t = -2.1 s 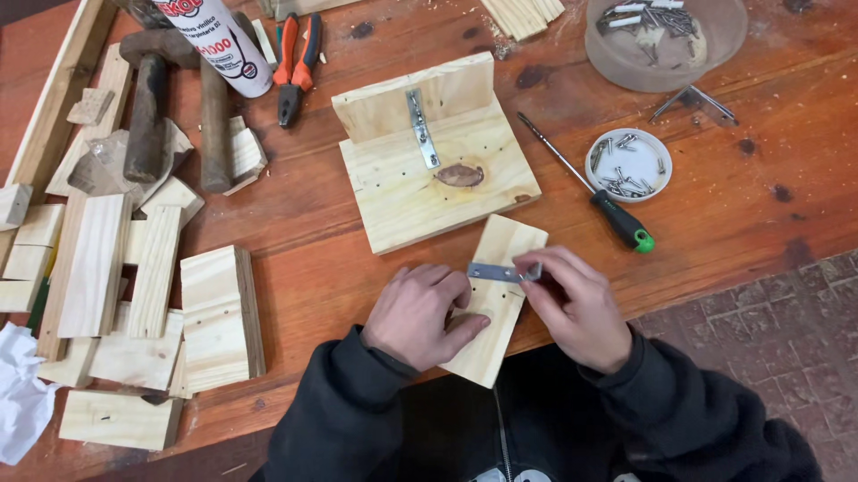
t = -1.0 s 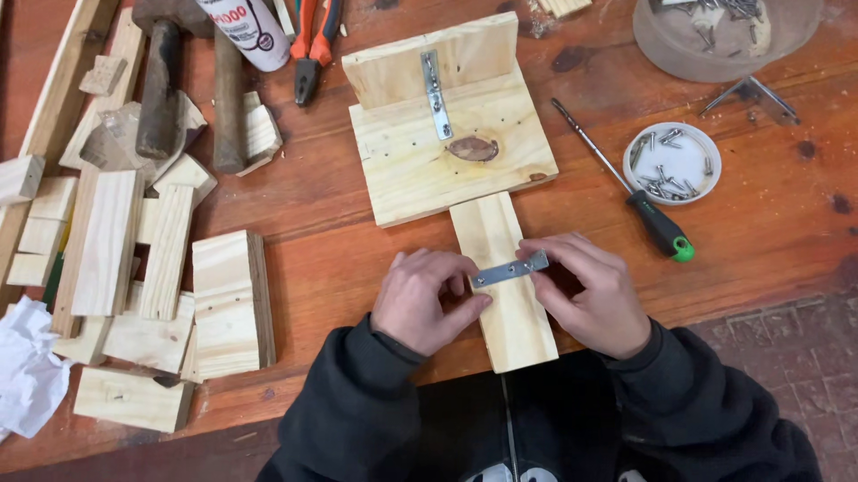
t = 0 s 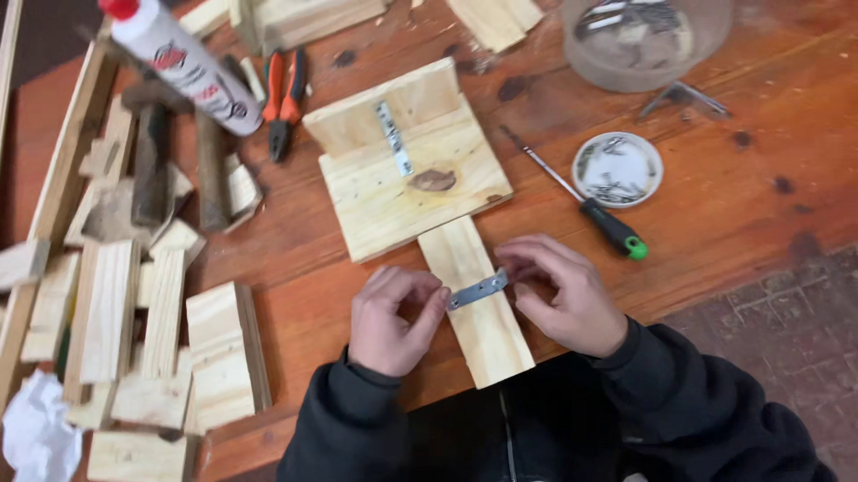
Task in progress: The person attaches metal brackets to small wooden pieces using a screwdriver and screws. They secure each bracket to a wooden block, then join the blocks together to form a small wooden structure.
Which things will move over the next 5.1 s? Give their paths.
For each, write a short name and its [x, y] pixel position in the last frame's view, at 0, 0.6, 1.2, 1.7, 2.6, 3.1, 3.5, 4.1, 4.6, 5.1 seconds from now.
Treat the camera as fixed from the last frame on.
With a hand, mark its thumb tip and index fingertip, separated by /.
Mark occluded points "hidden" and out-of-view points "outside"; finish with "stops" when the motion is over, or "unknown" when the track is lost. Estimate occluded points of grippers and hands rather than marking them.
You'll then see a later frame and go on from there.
small flat wooden block: [476, 301] [476, 301] [476, 301] [476, 301] [476, 301] [476, 303] [488, 305] [500, 295] [459, 245] [453, 261]
metal L-bracket: [480, 289] [476, 291] [476, 291] [489, 287] [479, 290] [479, 290] [505, 292] [543, 286] [495, 241] [484, 266]
screwdriver with black and green handle: [582, 201] [582, 201] [582, 201] [582, 201] [582, 201] [582, 201] [582, 201] [582, 201] [584, 201] [601, 204]
small silver screw: hidden hidden [549, 224] [475, 282] [484, 286] [478, 291] [499, 294] [528, 287] [489, 239] [478, 263]
left hand: [446, 292]/[440, 289] [468, 222]/[463, 227] [468, 266]/[450, 260] [470, 298]/[439, 285] [466, 298]/[439, 285] [460, 315]/[426, 305] [475, 302]/[455, 302] [511, 290]/[496, 263] [467, 238]/[459, 195] [455, 242]/[455, 217]
right hand: [513, 283]/[497, 255] [612, 181]/[604, 169] [545, 232]/[543, 209] [480, 284]/[466, 242] [478, 295]/[473, 269] [509, 309]/[498, 259] [513, 324]/[510, 266] [535, 302]/[533, 271] [603, 229]/[618, 207] [622, 220]/[623, 193]

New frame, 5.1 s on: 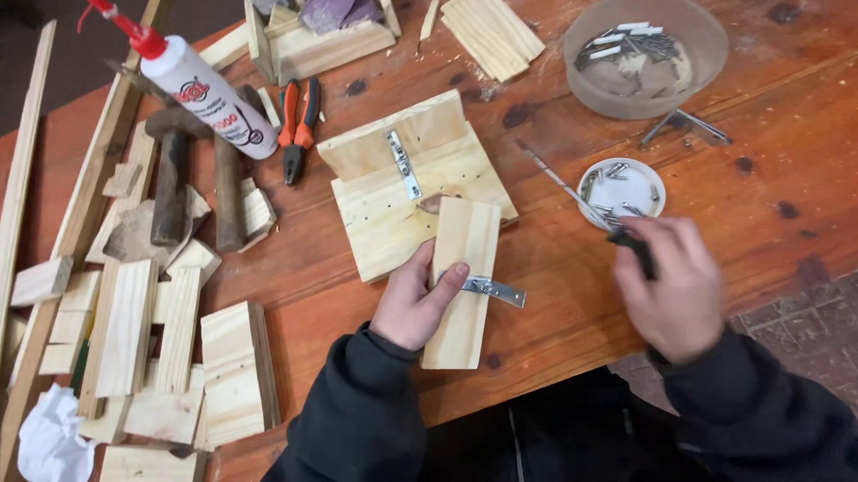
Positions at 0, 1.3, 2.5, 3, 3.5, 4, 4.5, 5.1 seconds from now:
small flat wooden block: [461, 284] [450, 289] [453, 291] [455, 291] [452, 292] [458, 299] stops
metal L-bracket: [492, 289] [492, 292] [492, 300] [491, 301] [489, 303] [496, 312] stops
screwdriver with black and green handle: [607, 228] [634, 335] [633, 338] [637, 334] [637, 318] [641, 311] [640, 332] [642, 337]
small silver screw: [485, 287] [478, 291] [475, 299] [477, 298] [475, 298] [479, 305] stops
left hand: [464, 265]/[464, 240] [458, 285]/[458, 260] [460, 279]/[462, 258] [462, 296]/[465, 258] [460, 292]/[466, 262] [466, 295]/[471, 269] stops
right hand: [627, 245]/[628, 219] [677, 338]/[634, 329] [644, 375]/[657, 346] [644, 367]/[647, 329] [658, 346]/[647, 317] [664, 337]/[653, 302] [658, 352]/[651, 327] [657, 367]/[650, 331]

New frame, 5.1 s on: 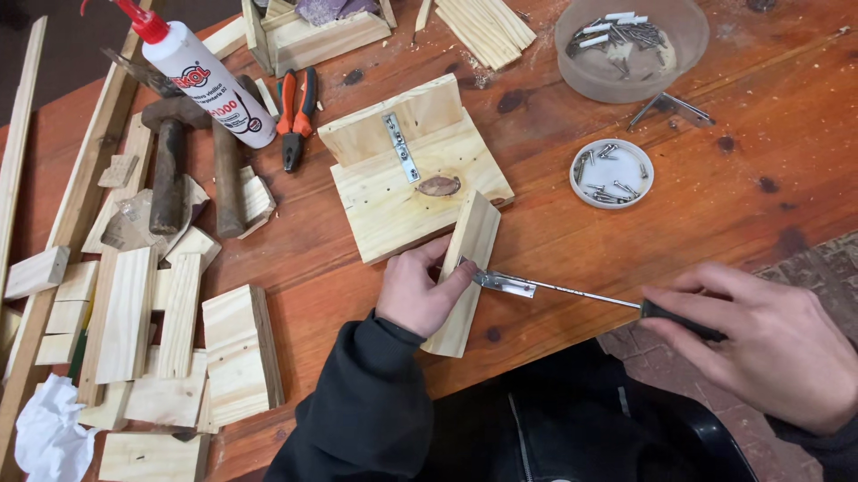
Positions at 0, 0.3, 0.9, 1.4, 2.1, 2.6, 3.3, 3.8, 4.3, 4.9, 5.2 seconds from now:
screwdriver with black and green handle: [635, 305] [637, 295] [636, 299] [638, 287] [636, 282] [638, 281] [631, 282] [631, 287] [634, 282] [630, 285] [627, 275]
right hand: [652, 325]/[644, 291] [647, 319]/[657, 288] [657, 318]/[659, 295] [660, 305]/[664, 280] [654, 289]/[651, 279] [656, 293]/[653, 273] [650, 286]/[650, 277] [644, 294]/[653, 285] [642, 297]/[656, 270] [639, 300]/[624, 275] [668, 255]/[642, 260]

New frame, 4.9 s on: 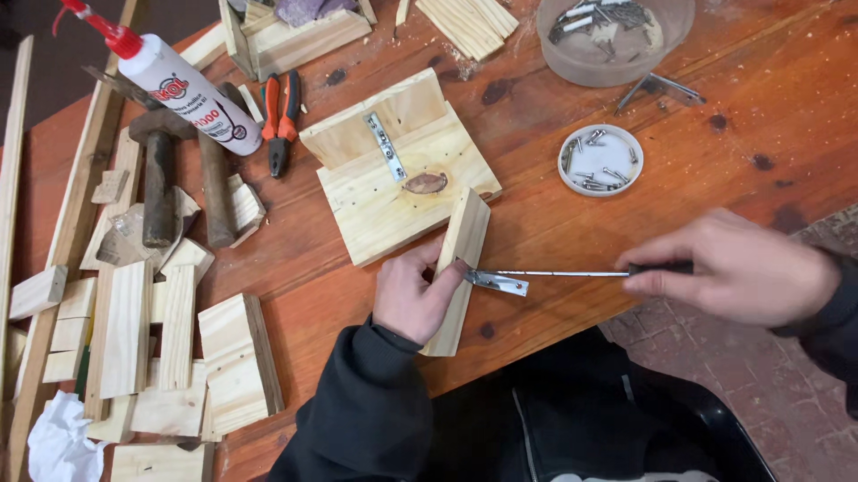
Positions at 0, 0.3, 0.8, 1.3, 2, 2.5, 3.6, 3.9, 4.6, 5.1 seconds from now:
small flat wooden block: [457, 272] [455, 274] [452, 273] [454, 275] [456, 283] [497, 260] [526, 228] [523, 232] [514, 233] [509, 237]
metal L-bracket: [495, 281] [494, 283] [491, 283] [493, 283] [480, 290] [517, 263] [532, 231] [513, 233] [507, 231] [505, 235]
screwdriver with black and green handle: [622, 273] [617, 264] [606, 271] [598, 276] [619, 221] [572, 218] [502, 160] stops
small silver screw: [473, 273] [471, 275] [470, 276] [471, 276] [471, 285] [511, 260] hidden hidden hidden hidden
small silver screw: hidden hidden hidden hidden hidden hidden [541, 224] [511, 227] [506, 234] [503, 236]
left hand: [458, 264]/[467, 244] [456, 264]/[467, 249] [454, 264]/[465, 249] [456, 267]/[468, 260] [460, 285]/[466, 265] [498, 262]/[498, 250] [531, 229]/[529, 212] [523, 238]/[520, 221] [520, 239]/[510, 221] [517, 243]/[510, 223]
right hand: [631, 289]/[616, 263] [656, 241]/[630, 248] [628, 289]/[601, 257] [627, 297]/[594, 265] [648, 257]/[627, 216] [587, 246]/[578, 209] [551, 215]/[538, 221] [523, 219]/[521, 228] [512, 235]/[518, 235] [512, 240]/[518, 236]

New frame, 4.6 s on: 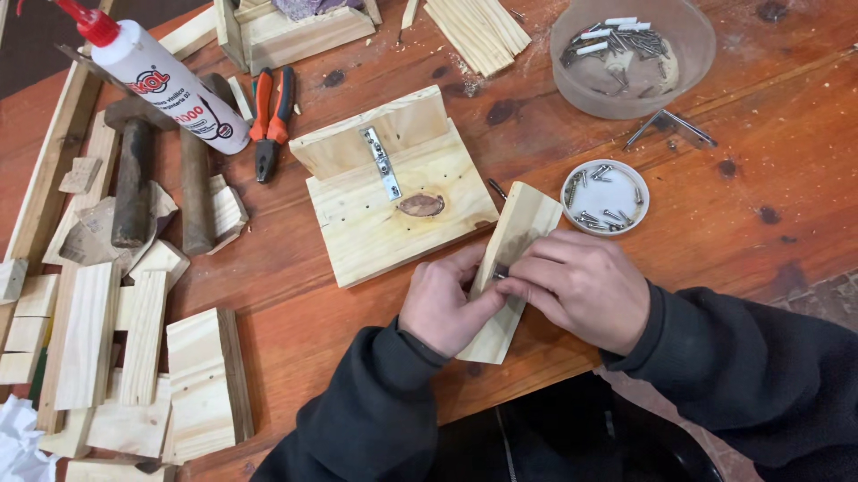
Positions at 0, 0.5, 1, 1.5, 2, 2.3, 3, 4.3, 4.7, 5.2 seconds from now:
small flat wooden block: [507, 273] [502, 278] [458, 253] [448, 236] [455, 235] [454, 232] stops
metal L-bracket: [500, 270] [497, 275] [490, 268] [479, 265] [483, 262] stops
screwdriver with black and green handle: [497, 189] [497, 189] [574, 265] [604, 308] [620, 287] [620, 289] [618, 308] [622, 307] [622, 310] [611, 307]
small silver screw: [499, 276] [496, 278] [460, 260] [455, 256] [458, 253] stops
left hand: [514, 282]/[503, 259] [509, 286]/[503, 261] [451, 267]/[455, 242] [447, 263]/[431, 245] [449, 259]/[437, 244] [451, 260]/[437, 244] [452, 261]/[439, 241] [456, 264]/[441, 249] [456, 263]/[439, 253] [454, 260]/[438, 256]
right hand: [505, 279]/[511, 278] [504, 284]/[511, 279] [591, 297]/[587, 254] [620, 329]/[602, 302] [690, 293]/[622, 292] [686, 301]/[619, 300] [638, 341]/[633, 300] [632, 329]/[656, 313] [645, 319]/[646, 316] [611, 347]/[611, 283]

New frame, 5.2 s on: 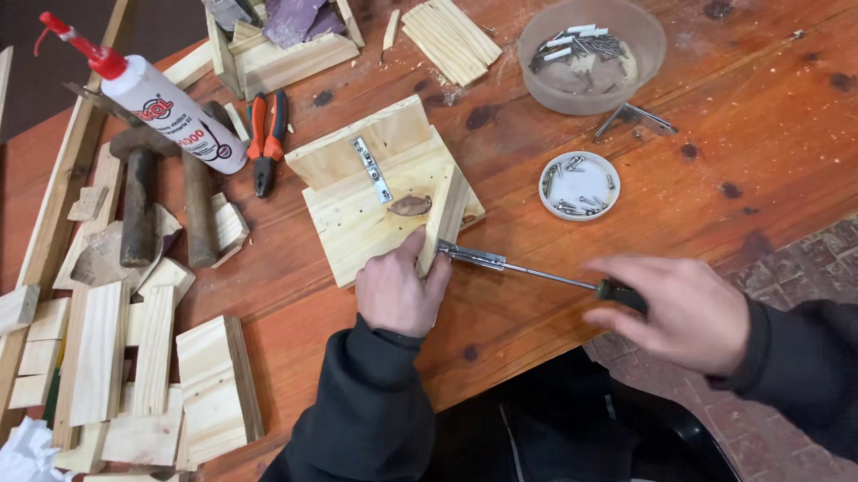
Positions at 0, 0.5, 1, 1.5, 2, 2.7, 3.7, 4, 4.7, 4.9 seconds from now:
left hand: [440, 254]/[426, 252] [447, 260]/[431, 235] [448, 257]/[434, 239] [449, 259]/[432, 234] [445, 259]/[431, 239] [444, 260]/[427, 243] [445, 258]/[427, 233] [449, 258]/[435, 265] [448, 259]/[430, 270] [451, 259]/[430, 275]
right hand: [590, 321]/[586, 263] [603, 313]/[578, 293] [598, 294]/[626, 312] [596, 295]/[609, 266] [632, 277]/[599, 273] [620, 290]/[563, 271] [598, 289]/[566, 283] [582, 294]/[597, 258] [593, 288]/[568, 272] [604, 302]/[565, 281]

